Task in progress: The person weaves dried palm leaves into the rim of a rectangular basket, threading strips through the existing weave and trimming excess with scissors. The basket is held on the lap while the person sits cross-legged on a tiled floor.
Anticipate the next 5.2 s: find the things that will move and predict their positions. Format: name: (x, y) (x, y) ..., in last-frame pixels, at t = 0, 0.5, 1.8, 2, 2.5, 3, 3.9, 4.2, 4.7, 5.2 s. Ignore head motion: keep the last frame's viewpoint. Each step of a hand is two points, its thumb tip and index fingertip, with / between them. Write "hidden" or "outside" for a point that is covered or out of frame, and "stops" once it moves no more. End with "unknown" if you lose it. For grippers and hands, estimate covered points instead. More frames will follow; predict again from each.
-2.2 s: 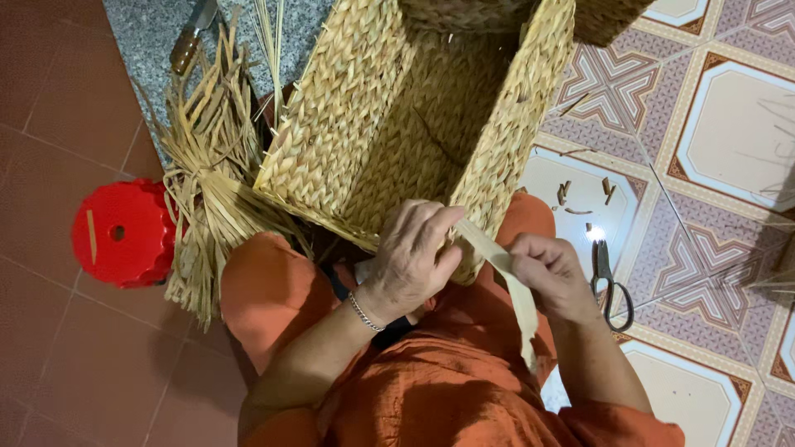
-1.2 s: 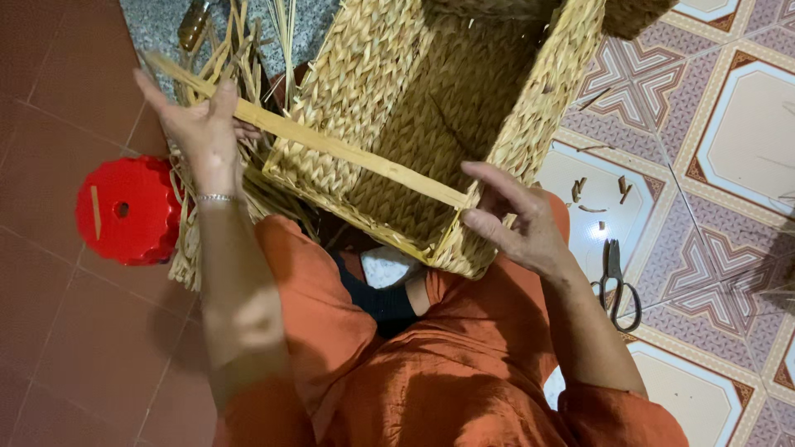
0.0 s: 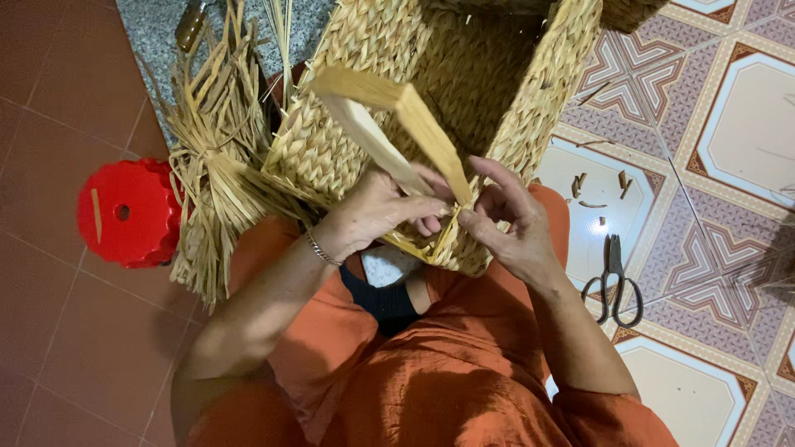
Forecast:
flat dried palm leaf strip: (354, 84) (410, 43) (493, 237) (545, 267) (535, 259) (534, 257) (535, 260) (539, 259) (514, 250) (506, 262)
left hand: (437, 206)/(441, 193) (453, 214)/(457, 199) (453, 208)/(455, 197) (451, 211)/(456, 194) (447, 215)/(450, 210) (437, 231)/(446, 220) (436, 236)/(448, 226) (436, 236)/(447, 224) (451, 244)/(446, 196) (448, 233)/(443, 223)
right hand: (465, 217)/(474, 162) (465, 216)/(477, 205) (622, 307)/(626, 303) (656, 339)/(668, 342) (572, 261)/(574, 252) (478, 253)/(458, 230) (454, 249)/(451, 249) (457, 254)/(443, 245) (475, 243)/(480, 242) (479, 266)/(499, 285)

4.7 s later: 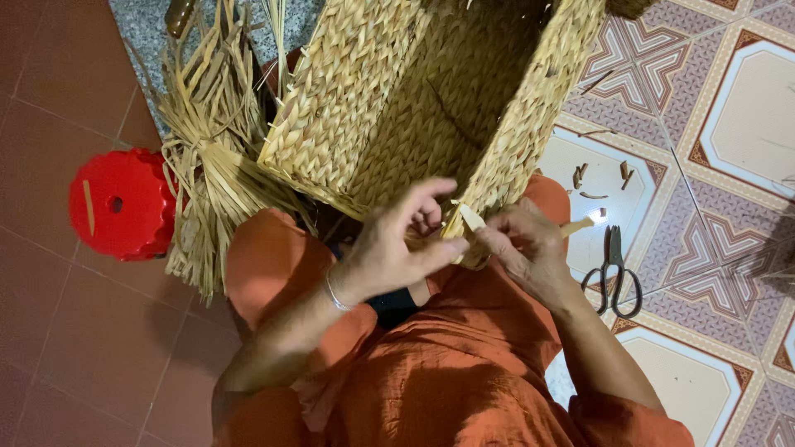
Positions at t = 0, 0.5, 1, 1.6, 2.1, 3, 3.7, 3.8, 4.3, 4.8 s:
flat dried palm leaf strip: (515, 242) (507, 254) (473, 317) (369, 146) (275, 99) (297, 81) (363, 83) (374, 70) (358, 79) (381, 114)
left hand: (452, 237)/(447, 188) (449, 225)/(444, 215) (452, 225)/(447, 205) (343, 139)/(359, 134) (179, 41)/(142, 6) (345, 138)/(354, 133) (443, 214)/(446, 196) (446, 215)/(449, 191) (449, 215)/(450, 189) (442, 207)/(449, 194)
right hand: (476, 235)/(481, 234) (480, 258)/(500, 277) (495, 332)/(485, 331) (447, 207)/(451, 193) (462, 228)/(464, 215) (462, 226)/(461, 219) (478, 235)/(462, 216) (471, 230)/(465, 215) (458, 223)/(468, 214) (497, 227)/(500, 234)

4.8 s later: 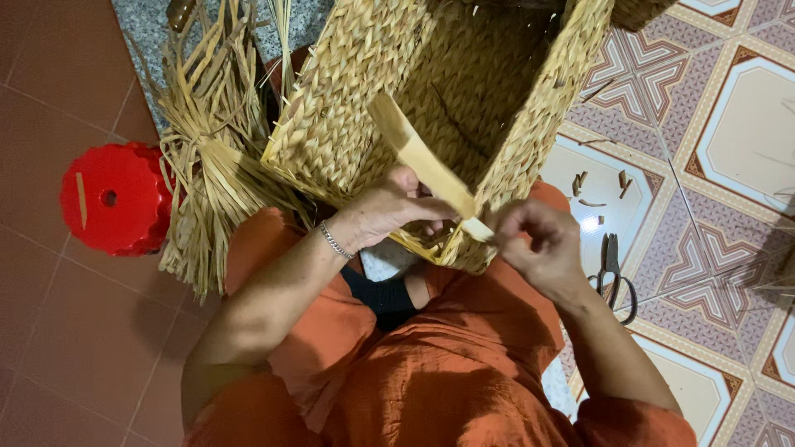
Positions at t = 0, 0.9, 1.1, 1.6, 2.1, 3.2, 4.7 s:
flat dried palm leaf strip: (390, 118) (526, 278) (516, 257) (501, 280) (433, 291) (310, 150) (417, 110)
left hand: (448, 212)/(454, 199) (457, 229)/(452, 209) (459, 232)/(452, 208) (455, 218)/(455, 203) (445, 221)/(446, 198) (219, 116)/(209, 96) (448, 226)/(450, 201)
right hand: (502, 234)/(505, 241) (563, 286)/(562, 267) (494, 261)/(489, 244) (474, 270)/(498, 285) (482, 287)/(468, 276) (461, 250)/(454, 233) (458, 239)/(471, 231)

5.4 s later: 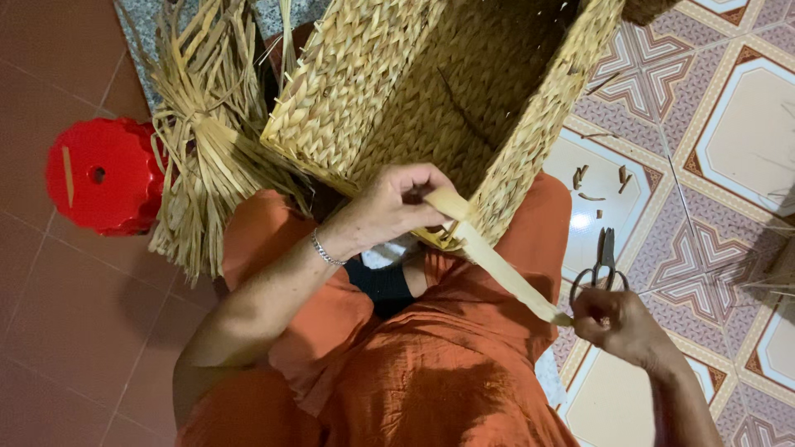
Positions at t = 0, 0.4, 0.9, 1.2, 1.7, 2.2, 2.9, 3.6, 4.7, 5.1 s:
flat dried palm leaf strip: (494, 266) (510, 288) (473, 269) (471, 270) (490, 275) (416, 283) (312, 135) (320, 157) (449, 150) (431, 204)
left hand: (449, 222)/(453, 201) (462, 243)/(461, 206) (464, 230)/(451, 210) (455, 229)/(444, 237) (448, 246)/(440, 209) (431, 239)/(432, 220) (253, 77)/(210, 28) (301, 125)/(328, 125) (442, 219)/(448, 194) (439, 244)/(451, 207)
right hand: (583, 324)/(584, 325) (561, 324)/(558, 302) (459, 269)/(482, 286) (465, 276)/(486, 295) (484, 273)/(496, 284) (489, 255)/(473, 242) (460, 238)/(474, 209) (459, 230)/(476, 228) (463, 230)/(479, 224) (468, 235)/(475, 227)

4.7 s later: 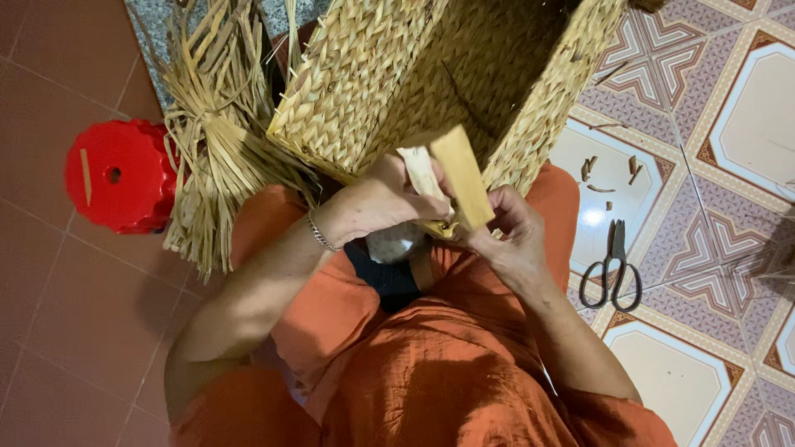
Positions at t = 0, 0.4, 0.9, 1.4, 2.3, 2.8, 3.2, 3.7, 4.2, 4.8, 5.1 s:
rectangular woven basket: (452, 68) (451, 66) (448, 69) (449, 67) (450, 69) (446, 73) (451, 72) (449, 70) (445, 69) (457, 57) (464, 49)
flat dried palm leaf strip: (450, 144) (431, 197) (445, 157) (493, 259) (475, 254) (469, 267) (431, 307) (346, 189) (317, 119) (360, 154) (367, 143)
left hand: (444, 213)/(449, 189) (439, 236)/(451, 200) (449, 214)/(451, 195) (445, 228)/(450, 207) (458, 234)/(456, 219) (460, 222)/(453, 217) (457, 253)/(444, 213) (324, 177)/(341, 172) (282, 79)/(288, 74) (316, 106)/(310, 95) (325, 100)/(325, 94)
right hand: (465, 224)/(481, 218) (469, 229)/(477, 221) (470, 234)/(472, 231) (589, 312)/(592, 317) (467, 261)/(493, 279) (467, 276)/(475, 286) (429, 339)/(450, 336) (451, 222)/(451, 211) (431, 235)/(486, 181) (436, 226)/(494, 162) (460, 219)/(521, 150)

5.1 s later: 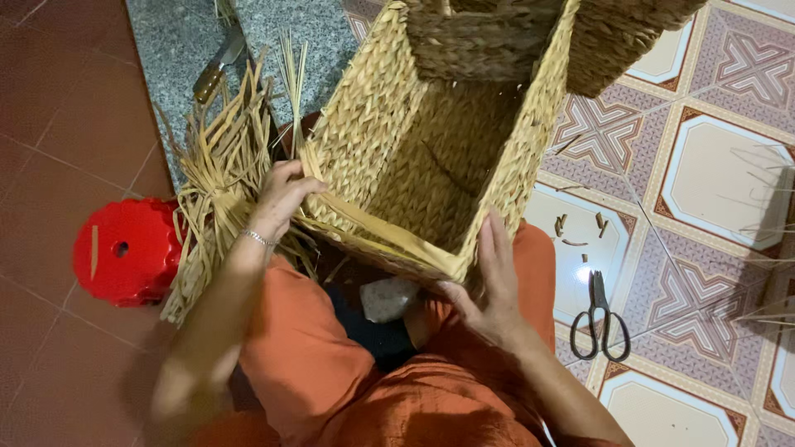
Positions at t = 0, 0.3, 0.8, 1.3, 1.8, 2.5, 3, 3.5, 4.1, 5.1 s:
rectangular woven basket: (435, 143) (418, 154) (421, 184) (415, 184) (411, 185) (416, 178) (425, 178) (423, 178) (426, 178) (440, 173)
flat dried palm leaf strip: (360, 219) (388, 237) (427, 243) (426, 227) (450, 155) (515, 171) (564, 129) (586, 119) (605, 141) (547, 277)
left hand: (324, 185)/(324, 180) (326, 228)/(326, 219) (322, 292)/(319, 268) (303, 253)/(314, 243) (358, 94)/(363, 54) (513, 184)/(524, 164) (540, 207)/(537, 193) (556, 208)/(558, 190) (556, 218)/(557, 197) (558, 218)/(554, 212)
right hand: (443, 280)/(486, 219) (498, 262)/(521, 187) (576, 224)/(554, 160) (564, 237)/(561, 181) (567, 214)/(560, 185) (560, 215)/(562, 184) (561, 214)/(586, 185) (556, 213)/(581, 206) (569, 229)/(583, 228) (551, 249)/(537, 240)

